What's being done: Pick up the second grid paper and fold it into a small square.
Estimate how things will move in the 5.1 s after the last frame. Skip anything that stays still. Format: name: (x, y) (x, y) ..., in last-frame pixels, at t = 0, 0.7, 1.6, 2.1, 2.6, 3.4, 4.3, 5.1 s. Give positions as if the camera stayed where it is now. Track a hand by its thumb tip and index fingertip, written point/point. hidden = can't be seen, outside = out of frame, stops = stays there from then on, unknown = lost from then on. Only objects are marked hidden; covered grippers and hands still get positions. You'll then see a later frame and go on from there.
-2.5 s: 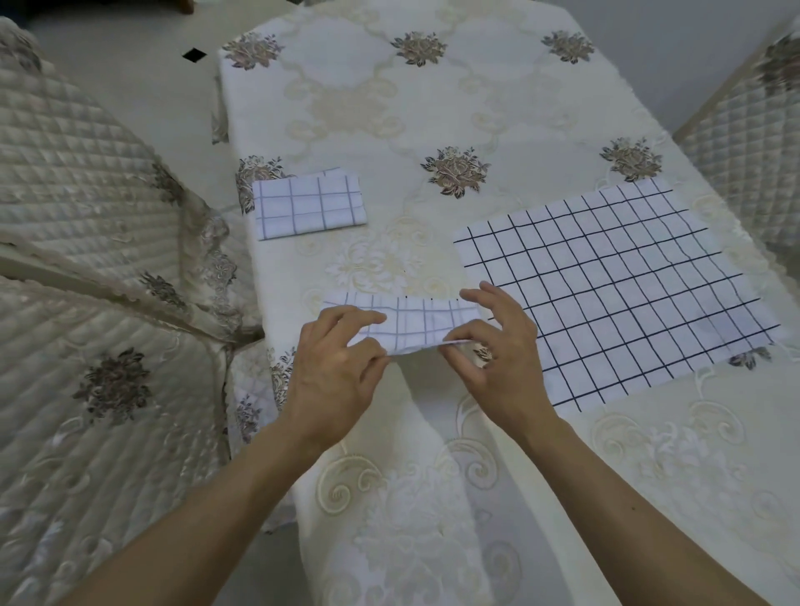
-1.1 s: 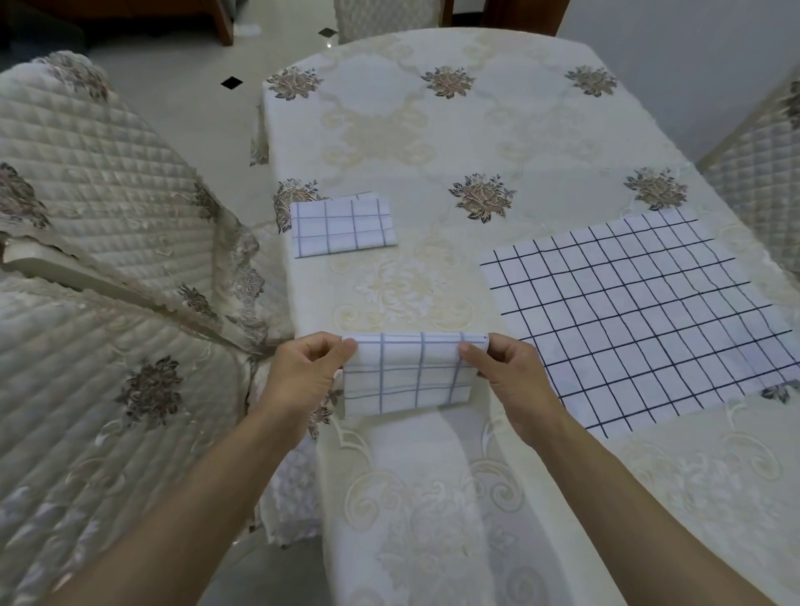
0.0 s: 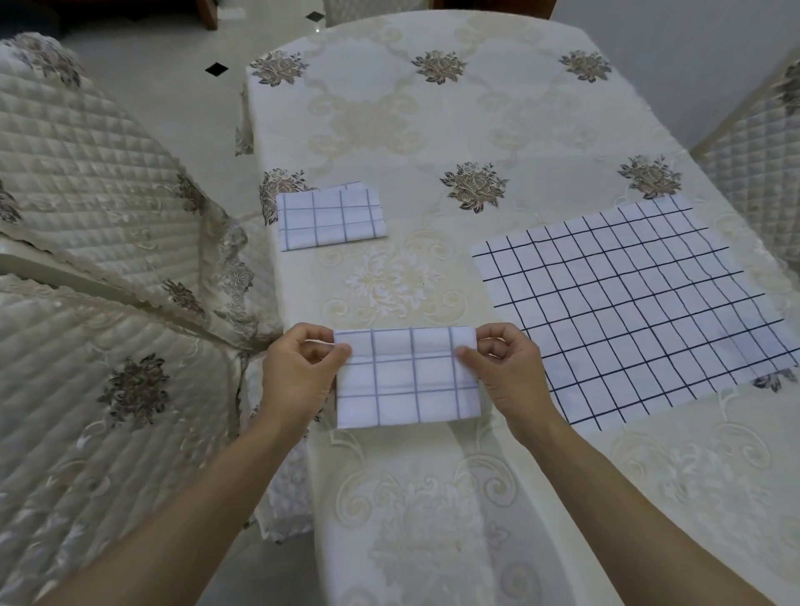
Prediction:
small folded white grid paper: (408, 376) (399, 370) (388, 370) (398, 370) (401, 371) (367, 322) (333, 267) (350, 317)
left hand: (347, 346)/(335, 341) (346, 341)/(344, 345) (365, 369)/(357, 323) (359, 370)/(335, 328) (356, 346)/(343, 324) (322, 297)/(316, 301) (277, 245)/(275, 242) (295, 360)/(299, 359)
right hand: (458, 348)/(473, 338) (447, 349)/(459, 328) (399, 370)/(416, 324) (435, 366)/(452, 326) (443, 341)/(449, 332) (411, 284)/(413, 281) (389, 237)/(381, 234) (416, 335)/(408, 331)

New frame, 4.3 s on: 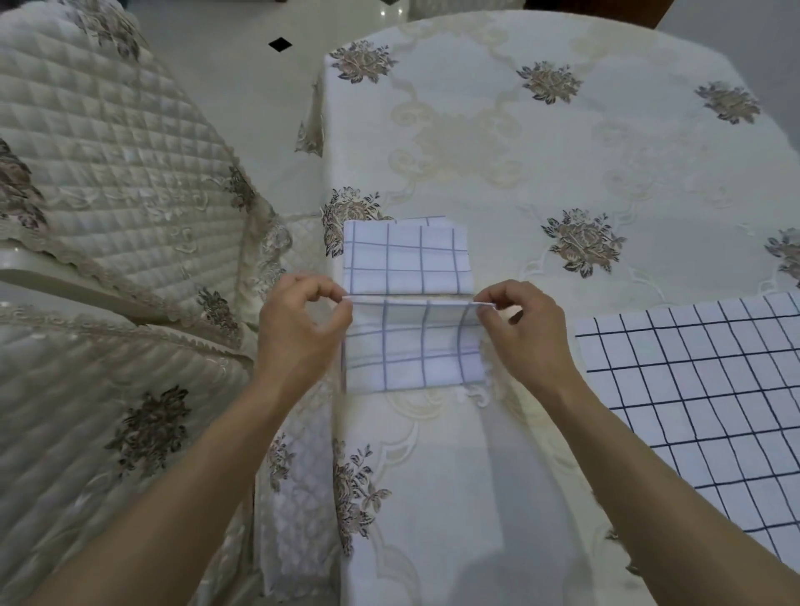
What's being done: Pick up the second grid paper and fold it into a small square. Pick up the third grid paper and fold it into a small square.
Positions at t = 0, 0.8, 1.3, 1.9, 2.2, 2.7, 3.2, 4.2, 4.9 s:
small folded white grid paper: (414, 344) (423, 406) (418, 356) (415, 356) (416, 355) (423, 358) (468, 384) stops
left hand: (346, 301)/(346, 301) (348, 450)/(352, 448) (340, 395)/(346, 395) (375, 365)/(360, 318) (378, 360)/(353, 309) (377, 355)/(346, 304) (443, 363)/(410, 308) outside/(625, 567) outside/(656, 592)
right hand: (484, 306)/(477, 304) (499, 436)/(491, 431) (487, 391)/(485, 387) (439, 362)/(456, 311) (451, 357)/(473, 309) (472, 354)/(491, 308) (564, 369)/(576, 319) outside outside

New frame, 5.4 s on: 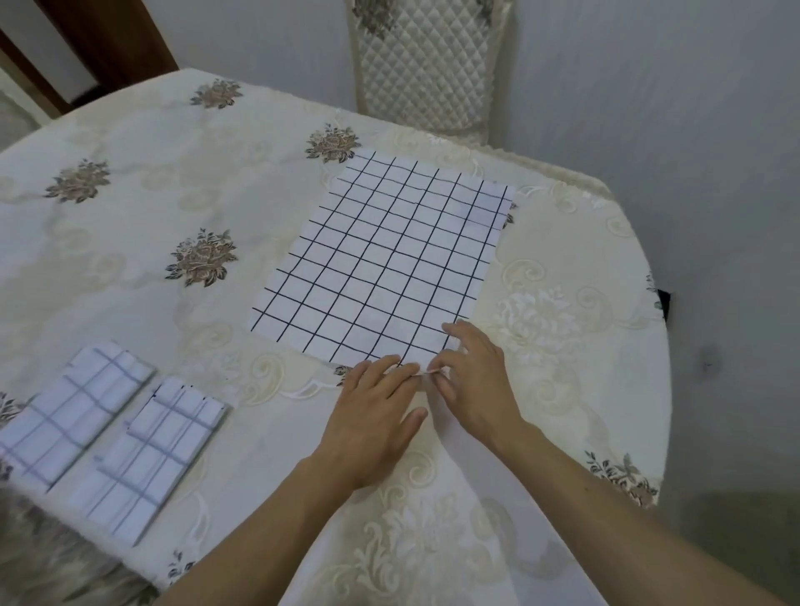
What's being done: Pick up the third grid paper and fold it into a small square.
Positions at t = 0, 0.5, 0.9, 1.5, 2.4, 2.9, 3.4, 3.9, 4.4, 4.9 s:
white grid paper with black lines: (388, 256) (423, 269) (439, 288) (452, 322) (448, 317) (429, 216) (453, 195) (472, 288) (474, 389) (458, 458)
left hand: (420, 409)/(417, 385) (346, 371)/(342, 336) (320, 355)/(321, 353) (319, 383)/(315, 388) (344, 230)/(340, 233) outside outside (310, 411)/(306, 408) (351, 574)/(341, 567) (326, 440)/(318, 459)
right hand: (435, 374)/(430, 373) (521, 348)/(521, 346) (576, 338)/(577, 347) (676, 361)/(676, 374) (691, 204)/(679, 217) outside outside outside outside (648, 394)/(645, 408)

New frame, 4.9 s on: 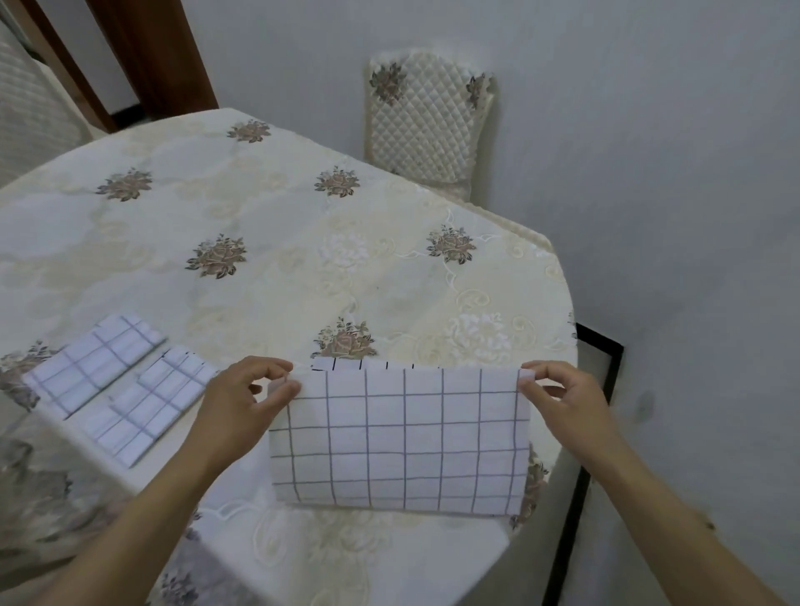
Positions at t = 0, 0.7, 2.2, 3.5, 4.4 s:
left hand: (295, 383)/(288, 392) (317, 357)/(317, 356) (312, 374)/(305, 372) (317, 363)/(316, 369) (369, 458)/(358, 420)
right hand: (522, 375)/(519, 384) (495, 374)/(496, 382) (492, 391)/(507, 382) (485, 395)/(502, 381) (416, 464)/(427, 427)

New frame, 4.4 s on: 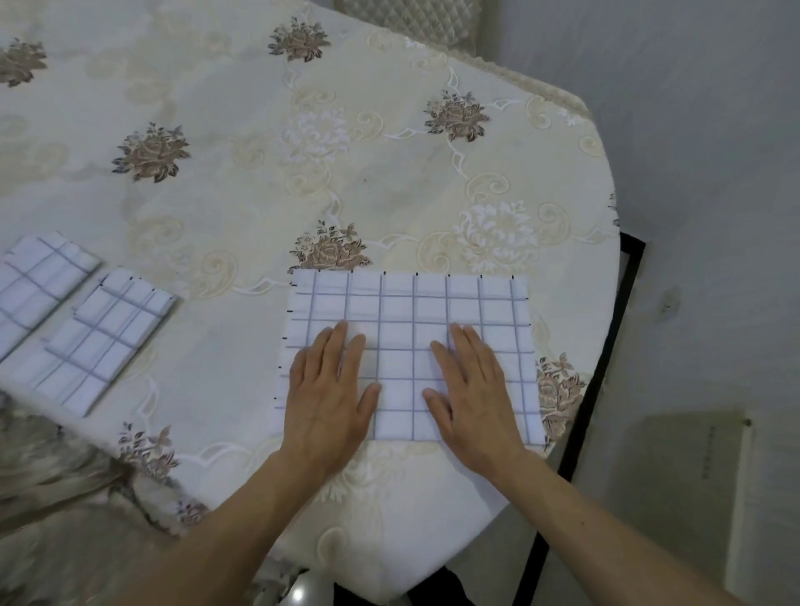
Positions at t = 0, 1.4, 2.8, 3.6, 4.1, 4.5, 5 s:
left hand: (372, 384)/(355, 342) (321, 337)/(294, 297) (327, 342)/(297, 308) (511, 449)/(499, 399) (522, 443)/(517, 426) (532, 435)/(528, 426) (539, 432)/(531, 416)
right hand: (428, 387)/(439, 344) (432, 352)/(449, 308) (513, 336)/(541, 298) (538, 438)/(545, 389) (535, 445)/(532, 420) (539, 446)/(532, 419) (542, 428)/(534, 421)

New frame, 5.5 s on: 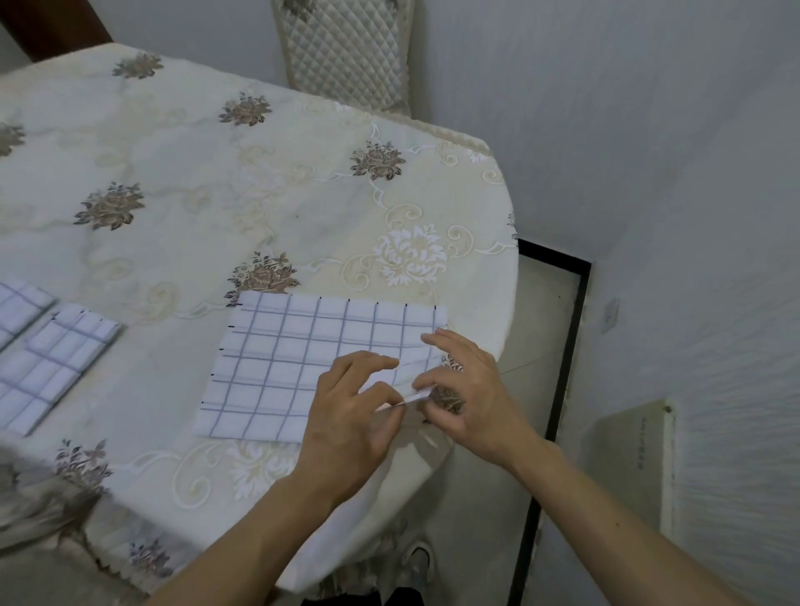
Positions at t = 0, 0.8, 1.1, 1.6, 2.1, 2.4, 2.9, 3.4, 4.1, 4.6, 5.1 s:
white grid paper with black lines: (315, 365) (249, 385) (214, 355) (187, 254) (203, 154) (200, 181) (189, 278) (229, 357) (270, 361) (285, 358) (286, 352)
left hand: (402, 403)/(397, 405) (164, 383)/(157, 391) (110, 337)/(101, 348) (89, 206)/(90, 208) (25, 48)/(15, 37) (54, 133)/(49, 125) (30, 270)/(59, 280) (121, 392)/(117, 397) (180, 339)/(179, 345) (208, 330)/(208, 337) (215, 329)/(214, 327)
right hand: (422, 399)/(415, 388) (370, 382)/(380, 380) (346, 328)/(352, 330) (332, 218)/(334, 221) (349, 65)/(346, 60) (339, 142)/(334, 142) (331, 261)/(325, 260) (346, 375)/(345, 385) (354, 338)/(355, 343) (357, 321)/(359, 325) (352, 319)/(352, 322)

